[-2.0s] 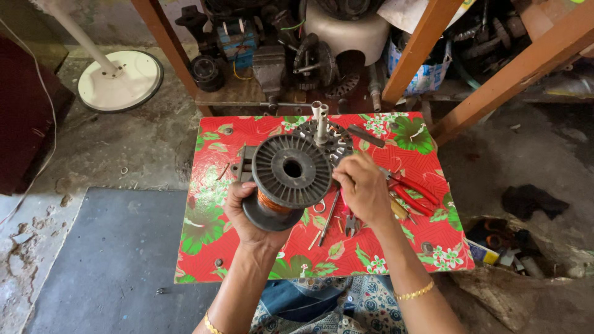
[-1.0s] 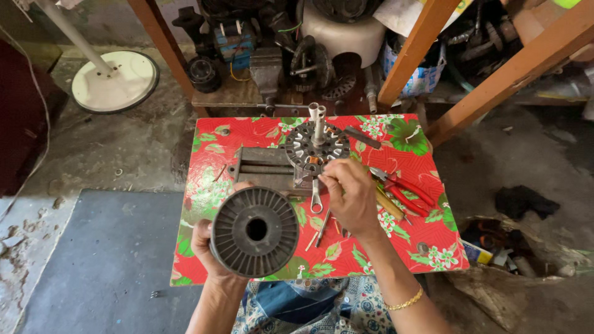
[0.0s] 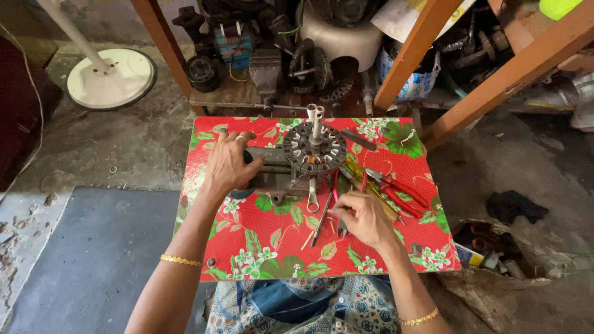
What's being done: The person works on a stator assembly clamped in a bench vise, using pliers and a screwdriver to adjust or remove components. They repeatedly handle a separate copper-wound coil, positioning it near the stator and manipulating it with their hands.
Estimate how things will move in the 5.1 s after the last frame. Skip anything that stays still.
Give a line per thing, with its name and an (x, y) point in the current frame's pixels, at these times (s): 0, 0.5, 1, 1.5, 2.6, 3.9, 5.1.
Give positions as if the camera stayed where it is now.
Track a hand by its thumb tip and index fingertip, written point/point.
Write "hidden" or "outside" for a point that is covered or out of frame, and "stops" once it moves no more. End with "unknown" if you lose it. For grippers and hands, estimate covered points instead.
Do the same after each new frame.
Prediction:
left hand: (258, 160)/(250, 137) (294, 129)/(289, 124) (293, 132)/(289, 131) stops
right hand: (332, 211)/(333, 210) (326, 177)/(332, 176) (323, 188)/(321, 188) (344, 203)/(347, 203) (347, 214)/(351, 215) (352, 205)/(355, 206) (363, 170)/(358, 173)

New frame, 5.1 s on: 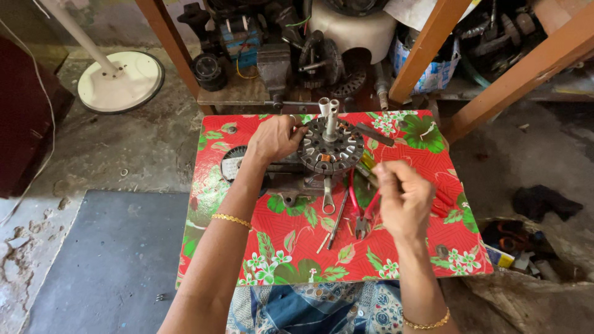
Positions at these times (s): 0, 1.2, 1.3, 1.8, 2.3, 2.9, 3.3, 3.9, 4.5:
right hand: (382, 168)/(377, 171) (376, 175)/(369, 179) (380, 177)/(375, 179) (325, 194)/(321, 203) (405, 183)/(399, 187) (352, 174)/(351, 183) (332, 199)/(329, 198) (423, 191)/(419, 198) (353, 176)/(355, 185)

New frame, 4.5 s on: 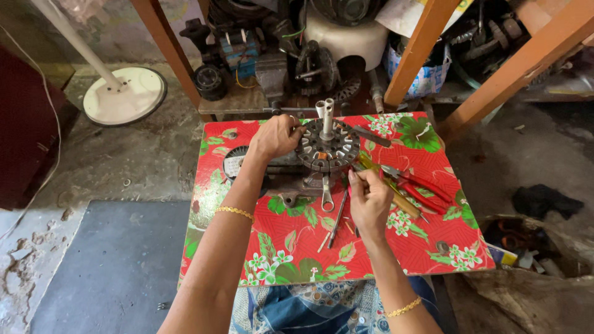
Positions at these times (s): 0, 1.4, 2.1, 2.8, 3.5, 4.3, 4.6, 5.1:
right hand: (351, 172)/(353, 182) (377, 166)/(386, 159) (328, 194)/(327, 200) (350, 169)/(361, 162) (341, 181)/(342, 189) (409, 177)/(410, 179) (361, 170)/(371, 164) (337, 197)/(336, 200)

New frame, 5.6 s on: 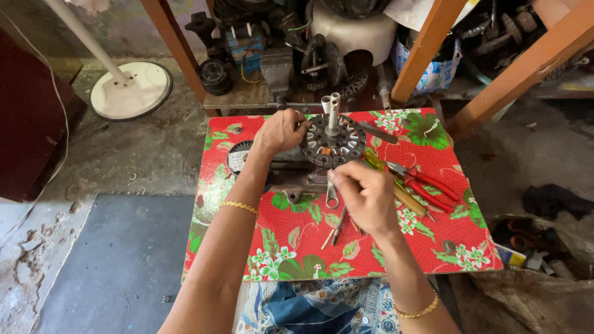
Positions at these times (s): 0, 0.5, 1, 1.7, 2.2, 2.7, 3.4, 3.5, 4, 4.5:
right hand: (336, 178)/(335, 180) (398, 153)/(414, 154) (352, 178)/(355, 185) (411, 160)/(410, 164) (356, 170)/(360, 169) (331, 187)/(333, 194) (338, 177)/(338, 183) (360, 166)/(359, 172) (393, 160)/(404, 145) (427, 158)/(416, 173)

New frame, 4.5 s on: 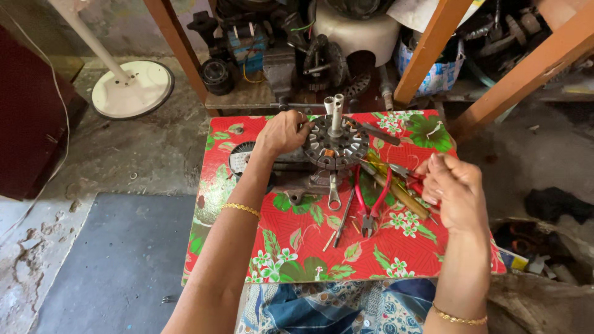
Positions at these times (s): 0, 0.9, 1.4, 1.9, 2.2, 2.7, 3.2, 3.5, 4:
black spool of copper wire: (249, 164) (249, 164) (249, 164) (255, 208) (253, 209) (307, 172) (321, 204) (318, 187) (324, 229)
left hand: (310, 124)/(305, 125) (309, 122)/(304, 121) (306, 107)/(298, 110) (288, 179)/(260, 159) (273, 169)/(247, 157) (300, 191)/(265, 156) (297, 212)/(284, 173) (291, 179)/(288, 168) (319, 232)/(323, 186)
right hand: (430, 158)/(418, 173) (358, 165)/(361, 167) (363, 188)/(366, 190) (289, 242)/(293, 219) (267, 261)/(276, 231) (304, 205)/(309, 202) (306, 241)/(305, 197) (320, 218)/(312, 224) (361, 217)/(355, 216)

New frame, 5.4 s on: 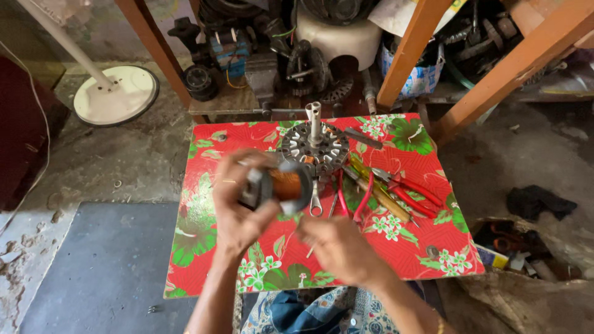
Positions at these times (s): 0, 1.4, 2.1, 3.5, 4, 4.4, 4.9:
black spool of copper wire: (278, 186) (220, 176) (237, 167) stops
left hand: (278, 206)/(278, 164) (237, 190)/(237, 159) (273, 124)/(259, 117) (298, 125)/(274, 133) stops
right hand: (305, 231)/(298, 227) (305, 214)/(320, 214) (320, 197)/(325, 194) (295, 237)/(306, 233) (337, 168)/(340, 175) (344, 170)/(344, 172) (311, 196)/(310, 193)

